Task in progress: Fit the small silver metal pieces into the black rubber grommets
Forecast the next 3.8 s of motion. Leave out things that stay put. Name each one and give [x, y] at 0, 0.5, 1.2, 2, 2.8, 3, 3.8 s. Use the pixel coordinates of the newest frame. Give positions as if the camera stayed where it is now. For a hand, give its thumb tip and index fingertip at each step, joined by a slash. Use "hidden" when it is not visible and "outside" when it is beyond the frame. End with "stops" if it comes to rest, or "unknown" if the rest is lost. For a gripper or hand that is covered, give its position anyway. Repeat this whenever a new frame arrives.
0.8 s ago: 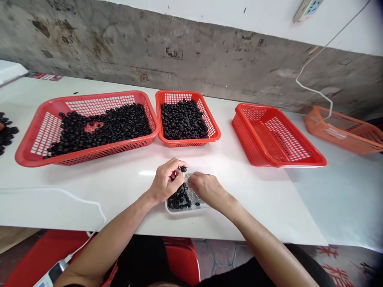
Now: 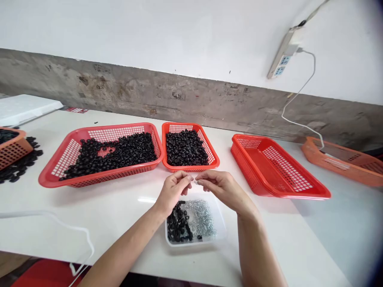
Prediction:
black rubber grommet: [189, 182] [187, 188] [188, 189] [188, 190] [189, 190] [190, 191] [191, 195]
small silver metal piece: [194, 181] [196, 184] [196, 187] stops
left hand: [192, 178]/[192, 183] [192, 189]/[193, 185] [193, 190]/[193, 191] [192, 191]/[192, 190] [194, 191]/[194, 191] [196, 192]/[195, 191] [194, 187]/[192, 196]
right hand: [197, 180]/[194, 183] [197, 182]/[193, 185] [199, 184]/[195, 185] [197, 183]/[199, 193] [201, 187]/[199, 192] [201, 186]/[199, 190] [201, 182]/[195, 186]

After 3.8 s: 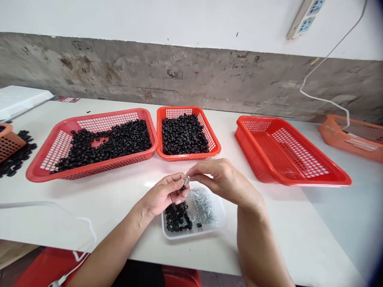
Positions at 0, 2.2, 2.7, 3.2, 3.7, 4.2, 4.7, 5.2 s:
black rubber grommet: [183, 187] [178, 179] hidden hidden hidden hidden [160, 171] [167, 170]
small silver metal piece: [187, 182] [182, 175] hidden hidden hidden hidden hidden hidden
left hand: [186, 179]/[185, 188] [182, 171]/[180, 181] [165, 161]/[168, 164] [158, 163]/[163, 160] [164, 163]/[164, 161] [167, 163]/[169, 165] [164, 162]/[172, 167] [169, 168]/[171, 168]
right hand: [195, 173]/[188, 178] [187, 173]/[182, 176] [188, 177]/[189, 182] [192, 168]/[187, 165] [189, 162]/[187, 158] [180, 165]/[173, 160] [177, 162]/[174, 165] [180, 165]/[177, 166]

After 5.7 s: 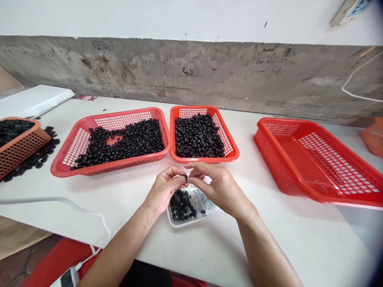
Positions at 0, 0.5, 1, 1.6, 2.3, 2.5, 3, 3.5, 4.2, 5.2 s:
black rubber grommet: [185, 178] [184, 193] [170, 190] [178, 214] [183, 218] [185, 219] [189, 222] [188, 221] [196, 228] [198, 234]
small silver metal piece: [187, 179] [185, 196] [175, 190] [182, 212] [187, 216] [188, 218] [192, 221] [192, 221] hidden hidden
black rubber grommet: hidden hidden hidden [187, 214] [194, 223] [194, 222] [196, 220] [195, 221] [199, 228] [200, 235]
left hand: [188, 177]/[183, 176] [183, 189]/[186, 188] [170, 186]/[172, 185] [181, 214]/[184, 210] [197, 223]/[197, 223] [195, 222]/[198, 222] [191, 222]/[190, 206] [194, 225]/[190, 209] [199, 226]/[202, 222] [200, 234]/[202, 235]
right hand: [191, 178]/[182, 167] [186, 188]/[183, 173] [184, 197]/[184, 198] [195, 219]/[183, 208] [202, 226]/[191, 218] [202, 225]/[191, 218] [202, 223]/[193, 219] [202, 225]/[189, 216] [200, 231]/[192, 216] [201, 239]/[195, 226]

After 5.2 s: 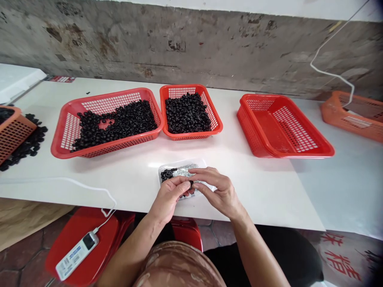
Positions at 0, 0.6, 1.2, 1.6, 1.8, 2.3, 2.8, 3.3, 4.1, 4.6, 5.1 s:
black rubber grommet: [190, 183] [190, 182] [191, 182] [192, 188] [194, 186] [195, 190] stops
black rubber grommet: [192, 183] [192, 182] [192, 182] [194, 188] [195, 187] [197, 190] [196, 188] [194, 190] [195, 192] [196, 188] [197, 191]
left hand: [192, 182]/[194, 185] [192, 184]/[196, 183] [193, 182]/[197, 180] [192, 183]/[194, 193] [197, 187]/[199, 188] [196, 186]/[198, 191] [195, 187]/[195, 190] [194, 190]/[197, 195] [199, 195]/[199, 191] [197, 190]/[203, 191] [196, 186]/[199, 201]
right hand: [193, 186]/[188, 178] [190, 185]/[185, 173] [190, 188]/[185, 173] [188, 192]/[187, 177] [189, 192]/[187, 177] [190, 192]/[188, 176] [190, 190]/[185, 177] [191, 195]/[186, 178] stops

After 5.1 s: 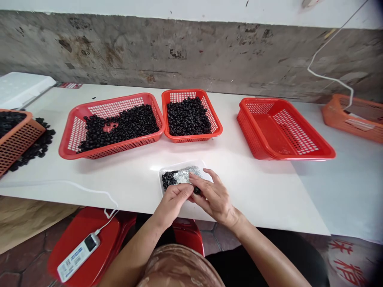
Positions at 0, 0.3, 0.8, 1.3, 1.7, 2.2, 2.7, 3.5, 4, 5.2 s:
black rubber grommet: [196, 190] [196, 192] [194, 190] [191, 190] [192, 192] [192, 187] [192, 187] [192, 189] [196, 190] [198, 174]
black rubber grommet: [197, 191] [198, 193] [196, 190] [193, 190] [193, 192] [193, 187] [193, 187] [193, 189] [197, 190] [199, 174]
left hand: [196, 186]/[199, 201] [197, 191]/[203, 191] [197, 192]/[198, 192] [195, 192]/[195, 191] [195, 192]/[197, 189] [194, 189]/[195, 189] [192, 185]/[195, 186] [191, 185]/[196, 197] [197, 190]/[201, 194] [157, 171]/[158, 170]
right hand: [192, 195]/[190, 178] [194, 196]/[189, 182] [193, 193]/[188, 177] [194, 197]/[186, 183] [195, 190]/[187, 187] [194, 194]/[188, 182] [189, 188]/[189, 177] [189, 195]/[187, 181] [190, 194]/[189, 181] [192, 175]/[197, 172]

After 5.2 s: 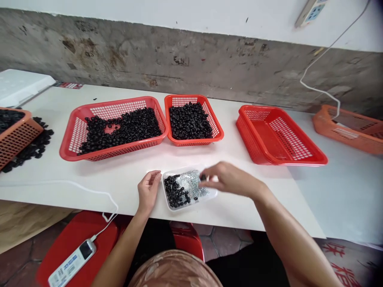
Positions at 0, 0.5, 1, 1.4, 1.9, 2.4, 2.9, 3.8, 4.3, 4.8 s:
left hand: [160, 174]/[160, 173] [161, 174]/[164, 173] [165, 177]/[165, 172] [167, 181]/[167, 173] [177, 184]/[180, 188] [173, 183]/[177, 188] [175, 183]/[180, 188] [196, 184]/[196, 188] [194, 177]/[190, 188] [196, 179]/[197, 189]
right hand: [198, 178]/[202, 175] [223, 165]/[220, 162] [227, 179]/[224, 181] [223, 178]/[220, 179] [226, 178]/[223, 180] [226, 177]/[224, 179] [214, 185]/[212, 186] [201, 185]/[199, 187] [205, 183]/[201, 183] [205, 180]/[203, 190]

